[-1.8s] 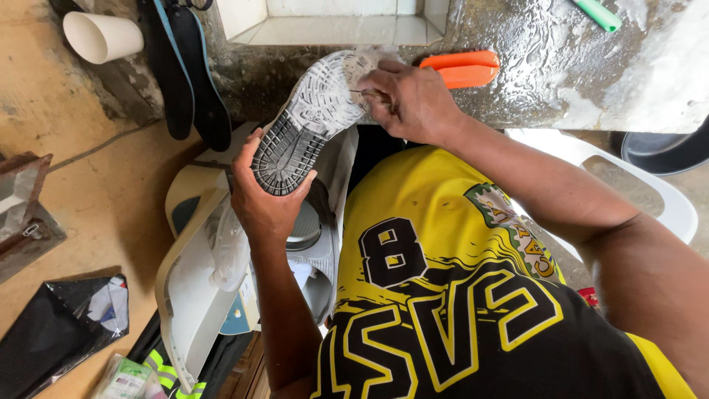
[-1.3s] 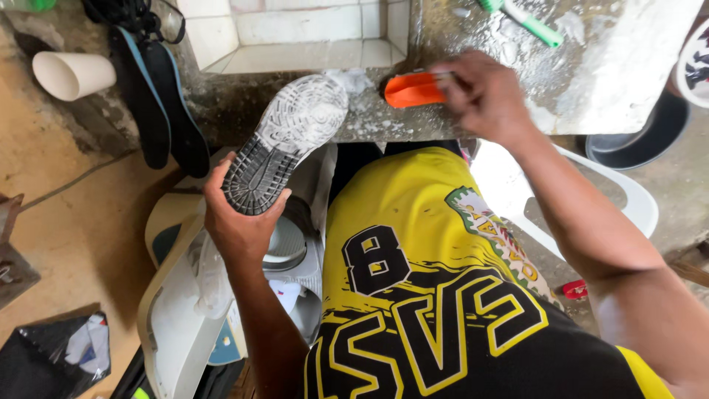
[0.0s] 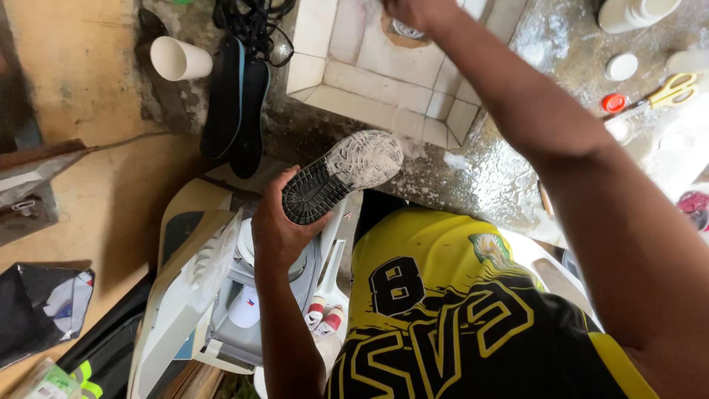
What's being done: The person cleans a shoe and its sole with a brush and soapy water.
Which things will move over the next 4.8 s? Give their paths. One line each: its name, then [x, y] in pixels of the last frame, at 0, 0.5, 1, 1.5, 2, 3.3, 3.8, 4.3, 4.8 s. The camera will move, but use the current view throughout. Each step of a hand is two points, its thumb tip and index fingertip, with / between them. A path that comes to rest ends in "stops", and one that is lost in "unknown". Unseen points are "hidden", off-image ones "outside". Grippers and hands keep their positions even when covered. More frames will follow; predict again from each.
black and white sneaker: [339, 173] [336, 180] [343, 178] [340, 189] [340, 185] [343, 184] [350, 183] [348, 186] [336, 190]
orange scrub brush: hidden [377, 116] [321, 185] [377, 156] [356, 186] [375, 115] [426, 141] [413, 148] [363, 151]
left hand: [329, 215]/[292, 170] [331, 216]/[288, 180] [336, 224]/[295, 189] [340, 222]/[298, 187] [338, 223]/[300, 186] [339, 226]/[297, 195] [344, 226]/[299, 202] [346, 227]/[303, 206] [341, 222]/[300, 193]

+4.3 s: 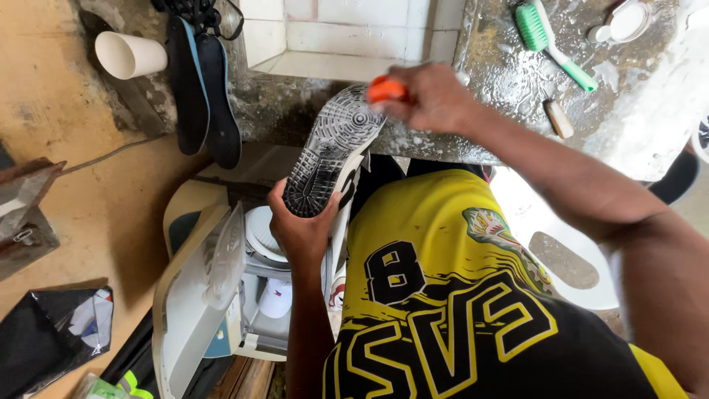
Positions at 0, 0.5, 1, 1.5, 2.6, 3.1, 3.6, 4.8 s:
black and white sneaker: [332, 149] [320, 154] [332, 143] [329, 143] [325, 145] [328, 136] [331, 144] [301, 107]
orange scrub brush: [388, 91] [335, 105] [371, 58] [376, 58] [362, 94] [338, 75] [341, 75] [358, 115]
left hand: [337, 192]/[289, 177] [331, 188]/[282, 164] [335, 193]/[284, 168] [334, 189]/[283, 170] [336, 184]/[280, 151] [336, 177]/[280, 139] [333, 188]/[281, 156] [340, 155]/[334, 139]
right hand: [373, 117]/[377, 103] [340, 117]/[338, 102] [357, 67]/[374, 54] [366, 77]/[387, 61] [336, 119]/[335, 107] [335, 100]/[337, 85] [334, 75]/[350, 64] [355, 103]/[347, 104]

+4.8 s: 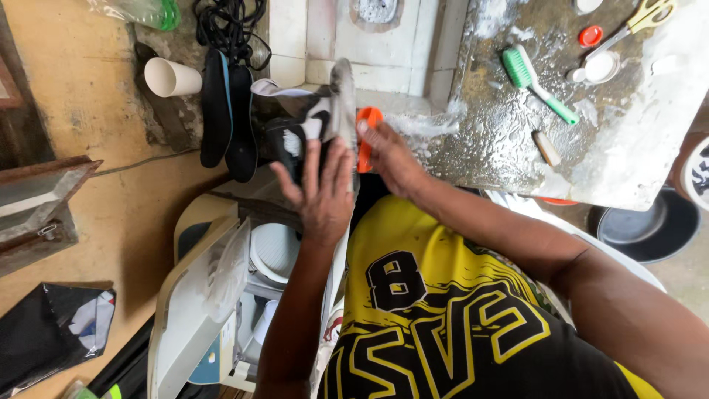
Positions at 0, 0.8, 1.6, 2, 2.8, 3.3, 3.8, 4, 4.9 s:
black and white sneaker: [318, 124] [320, 147] hidden hidden hidden hidden hidden hidden [364, 138]
orange scrub brush: [368, 136] [354, 117] [399, 139] [395, 128] [337, 93] [315, 86] [292, 80] [283, 77] [361, 114]
left hand: [350, 170]/[346, 153] [290, 157]/[308, 137] unknown
right hand: [365, 125]/[358, 127] [354, 154]/[352, 117] [389, 156]/[402, 134] [381, 145]/[396, 128] [345, 113]/[357, 91] [302, 43]/[316, 24] [315, 31]/[320, 17] [297, 84]/[301, 65] [357, 130]/[367, 110]

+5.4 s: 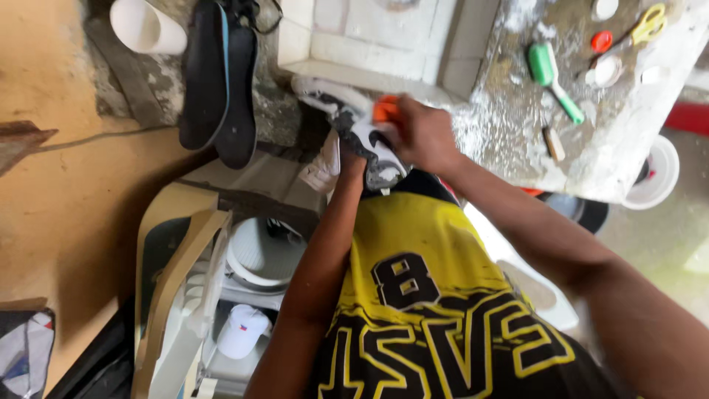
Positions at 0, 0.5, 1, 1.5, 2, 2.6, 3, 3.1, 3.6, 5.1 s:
black and white sneaker: [354, 131] [355, 137] [354, 128] [353, 134] [359, 131] [344, 138] [350, 136] [348, 129] [349, 135] [330, 142]
orange scrub brush: [387, 111] [386, 117] [451, 138] [373, 111] [388, 48] [359, 51] [353, 58] [344, 36] [340, 37] [343, 63]
left hand: [366, 113]/[363, 103] [367, 115]/[363, 105] [358, 117]/[354, 109] [369, 108]/[366, 97] [368, 128]/[366, 110] [360, 122]/[358, 115] [360, 121]/[359, 113] [357, 124]/[354, 115] [354, 131]/[349, 130] [314, 134]/[325, 129]
right hand: [382, 129]/[391, 109] [380, 132]/[395, 115] [436, 150]/[451, 135] [369, 122]/[376, 104] [372, 53]/[386, 49] [359, 75]/[376, 65] [351, 76]/[370, 67] [346, 65]/[365, 53] [345, 67]/[364, 50] [340, 75]/[349, 71]

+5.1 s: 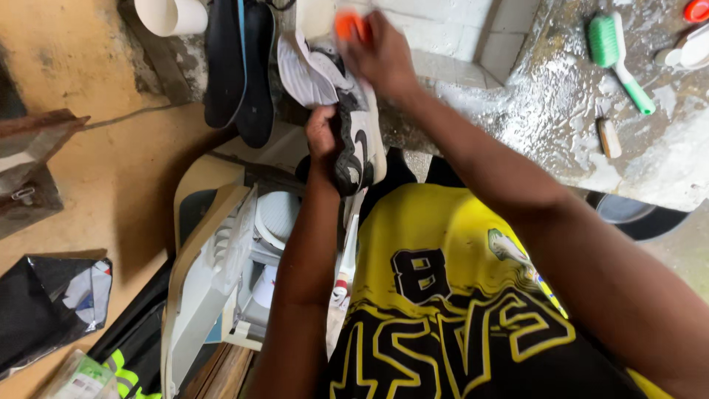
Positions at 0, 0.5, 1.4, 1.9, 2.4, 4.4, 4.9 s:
orange scrub brush: [351, 28] [335, 29] [363, 35] [394, 81] outside outside outside
left hand: [327, 107]/[339, 101] [312, 93]/[328, 86] [331, 105]/[337, 97] [336, 105]/[340, 95] [338, 113]/[340, 104] [342, 106]/[351, 98] [333, 106]/[344, 101]
right hand: [347, 43]/[358, 37] [332, 52]/[354, 42] [355, 50]/[374, 41] [388, 85]/[399, 85] outside outside outside

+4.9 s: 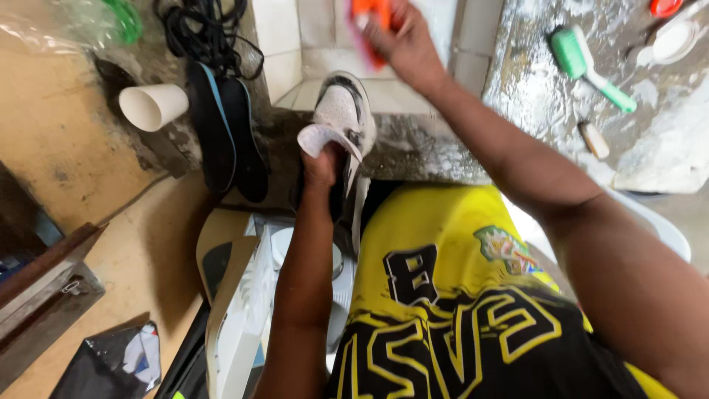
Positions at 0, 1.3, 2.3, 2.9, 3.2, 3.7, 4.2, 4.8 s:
black and white sneaker: [338, 135] [333, 132] [333, 145] [322, 176] [321, 184] [322, 183] [320, 189] [323, 189]
orange scrub brush: [371, 24] [375, 76] [369, 85] [366, 92] [365, 95] [362, 102] [354, 92] [355, 94]
left hand: [321, 135]/[331, 128] [316, 123]/[320, 114] [319, 131]/[328, 125] [363, 170]/[361, 161] [368, 153]/[382, 142] [367, 147]/[379, 143] [356, 145]/[374, 137] [357, 165]/[363, 150]
right hand: [366, 44]/[366, 37] [362, 92]/[356, 82] [360, 85]/[355, 83] unknown

